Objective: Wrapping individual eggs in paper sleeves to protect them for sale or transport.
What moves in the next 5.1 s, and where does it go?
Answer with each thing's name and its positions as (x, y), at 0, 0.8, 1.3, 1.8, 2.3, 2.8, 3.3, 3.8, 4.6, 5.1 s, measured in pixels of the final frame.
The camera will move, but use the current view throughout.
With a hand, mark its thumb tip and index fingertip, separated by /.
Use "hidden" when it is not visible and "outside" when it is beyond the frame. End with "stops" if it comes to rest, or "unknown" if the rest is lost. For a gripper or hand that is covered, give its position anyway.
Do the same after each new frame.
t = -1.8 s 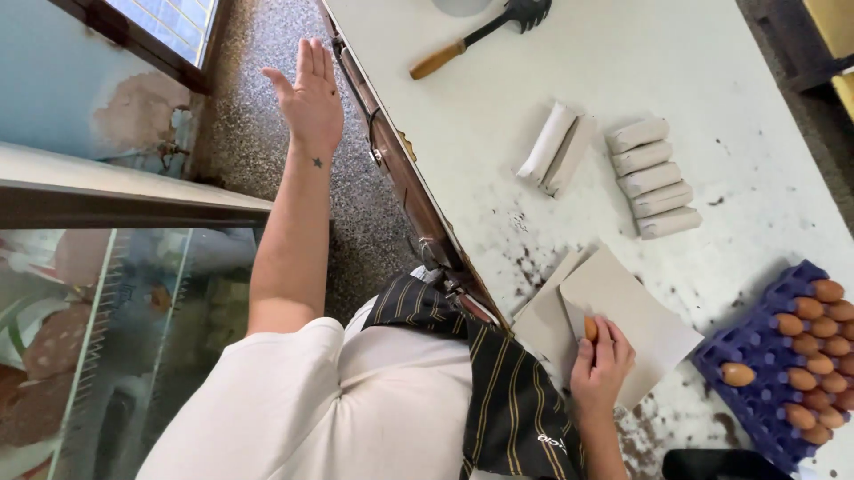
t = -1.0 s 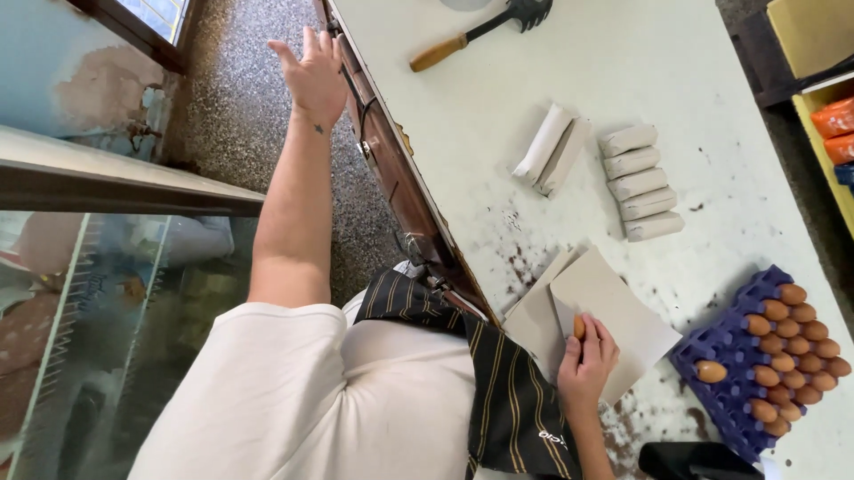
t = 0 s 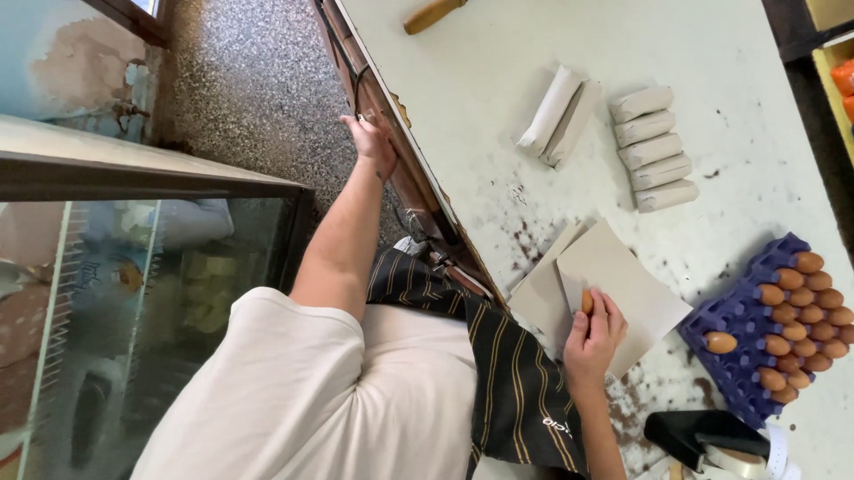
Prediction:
brown egg: (587, 301) (586, 300) (584, 303) (585, 302) hidden hidden hidden hidden (579, 296) (608, 303)
left hand: (388, 158)/(368, 130) (354, 149)/(337, 122) (434, 268)/(428, 267) (437, 293)/(441, 294) (576, 327)/(570, 316) (590, 306)/(591, 306) (578, 299)/(589, 304) (567, 300)/(585, 302) (565, 297)/(588, 299) (606, 298)/(621, 319)
right hand: (581, 313)/(592, 292) (582, 315)/(593, 294) (577, 311)/(591, 291) (578, 310)/(591, 289) (576, 312)/(590, 290) (575, 315)/(590, 299) (586, 325)/(597, 305) (578, 317)/(605, 303) (583, 318)/(607, 307) (580, 317)/(600, 304)

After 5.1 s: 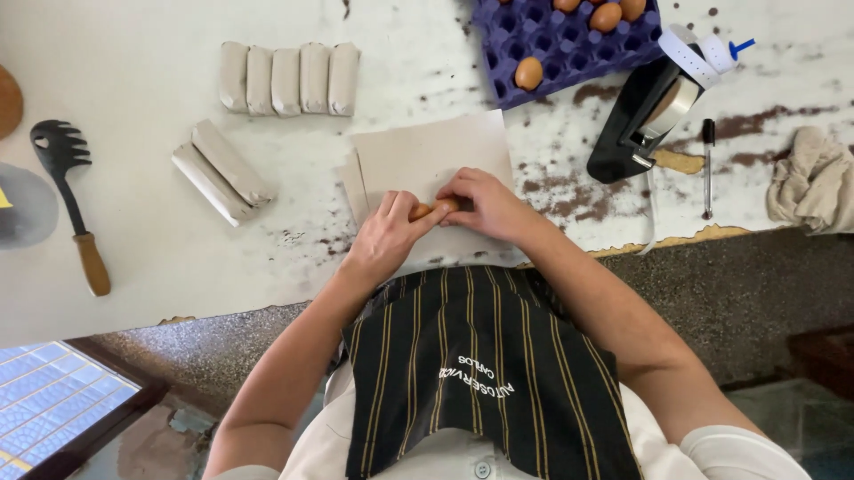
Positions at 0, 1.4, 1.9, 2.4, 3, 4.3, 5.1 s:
gray paper egg wrapper: (432, 160) (432, 160) (432, 160) (435, 182) (438, 181) (435, 163) (428, 154)
left hand: (415, 210)/(441, 204) (413, 212)/(437, 206) (422, 219)/(441, 199) (415, 213)/(413, 200) (415, 194)/(412, 179) (408, 178)/(402, 158) (398, 169)/(399, 146)

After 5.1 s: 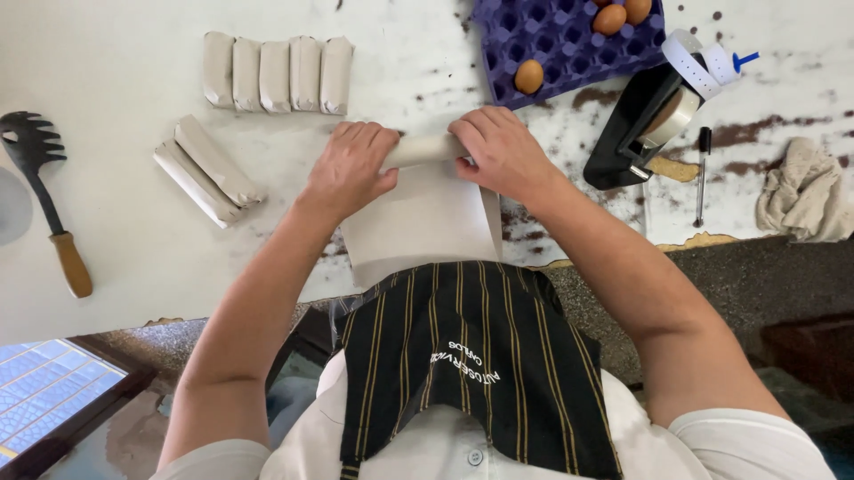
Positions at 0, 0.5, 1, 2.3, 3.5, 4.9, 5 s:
gray paper egg wrapper: (423, 149) (425, 202) (426, 194) (424, 174) (426, 177) (452, 214) (452, 217)
left hand: (391, 165)/(393, 142) (402, 223)/(394, 198) (402, 206)/(398, 185) (392, 200)/(382, 194) (367, 180)/(359, 193) (424, 166)/(419, 162) (431, 171)/(428, 166)
right hand: (461, 156)/(454, 129) (457, 213)/(456, 186) (454, 197)/(453, 178) (464, 187)/(467, 170) (481, 165)/(484, 164) (439, 281)/(456, 275) (439, 285)/(455, 279)

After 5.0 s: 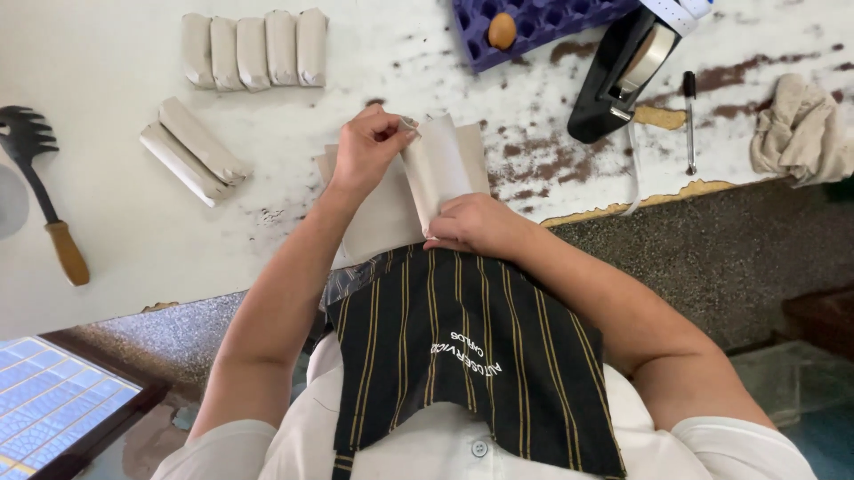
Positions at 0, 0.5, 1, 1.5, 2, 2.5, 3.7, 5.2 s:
gray paper egg wrapper: (432, 173) (432, 184) (437, 182) (429, 190) (436, 187) (434, 188) (426, 192) (435, 189)
left hand: (410, 134)/(407, 129) (422, 150)/(427, 148) (425, 157)/(444, 146) (426, 154)/(431, 142) (432, 159)/(430, 146) (425, 154)/(427, 143) (421, 163)/(421, 150) (416, 138)/(423, 138)
right hand: (424, 243)/(441, 237) (424, 243)/(419, 242) (427, 232)/(421, 236) (653, 95)/(657, 91) (631, 111)/(614, 134) (543, 157)/(542, 146) (431, 162)/(435, 155) (439, 222)/(447, 170)

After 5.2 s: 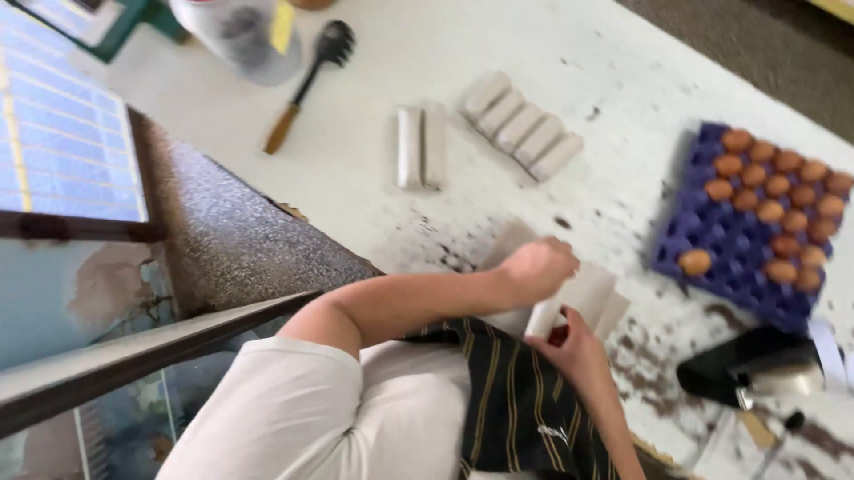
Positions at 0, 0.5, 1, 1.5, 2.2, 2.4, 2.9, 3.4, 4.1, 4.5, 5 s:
gray paper egg wrapper: (543, 315) (549, 322) (545, 321) (545, 321) (546, 314) (549, 316) (556, 317) (564, 322) (553, 318) stops
left hand: (564, 270)/(567, 274) (580, 287)/(579, 291) (578, 287)/(573, 295) (573, 301)/(573, 296) (560, 292)/(567, 281) (560, 293)/(568, 280) (562, 294)/(568, 281) (565, 286)/(573, 282) (558, 285)/(568, 285) (552, 299)/(561, 283) (544, 284)/(563, 281)
right hand: (527, 340)/(561, 309) (556, 316)/(583, 300) (580, 287)/(578, 286) (596, 310)/(630, 289) (742, 376)/(723, 377) (743, 396)/(726, 395) (679, 396)/(668, 407) (592, 315)/(586, 310) (565, 292)/(577, 262) (561, 299)/(576, 298) (578, 290)/(574, 278)

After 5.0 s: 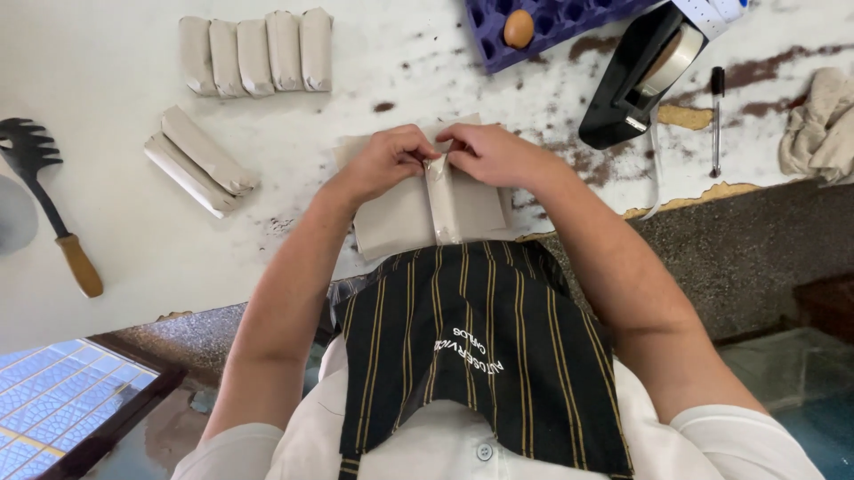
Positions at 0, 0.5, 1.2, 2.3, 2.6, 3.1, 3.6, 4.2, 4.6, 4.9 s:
gray paper egg wrapper: (443, 200) (373, 201) (168, 175) (125, 155) (136, 149) (132, 162) stops
gray paper sheet: (411, 200) (411, 200) (411, 200) (411, 200) (411, 200) (404, 167) (420, 145) (431, 133) (426, 132) (426, 146)
gray paper sheet: hidden (470, 123) (470, 123) (470, 123) (470, 123) (470, 123) (494, 116) (457, 207) (454, 204) (452, 216)
paper-wrapped egg roll: (188, 175) (188, 175) (188, 175) (168, 146) (173, 141) (168, 158) stops
paper-wrapped egg roll: (208, 152) (208, 152) (208, 152) (194, 136) (198, 133) (195, 144) stops
left hand: (425, 171)/(436, 155) (379, 173)/(403, 187) (190, 175)/(179, 189) (232, 149)/(136, 139) (219, 147)/(143, 134) (346, 189)/(337, 171) (340, 187)/(333, 157) (408, 190)/(411, 174) (415, 180)/(412, 183) (408, 204)/(412, 204)
right hand: (446, 155)/(440, 144) (378, 252)/(356, 239) (420, 230)/(398, 214) (457, 225)/(433, 206) (455, 225)/(430, 207) (486, 187)/(490, 159) (494, 174)/(500, 163) (513, 150)/(520, 142) (505, 157)/(512, 150) (501, 173)/(506, 156)

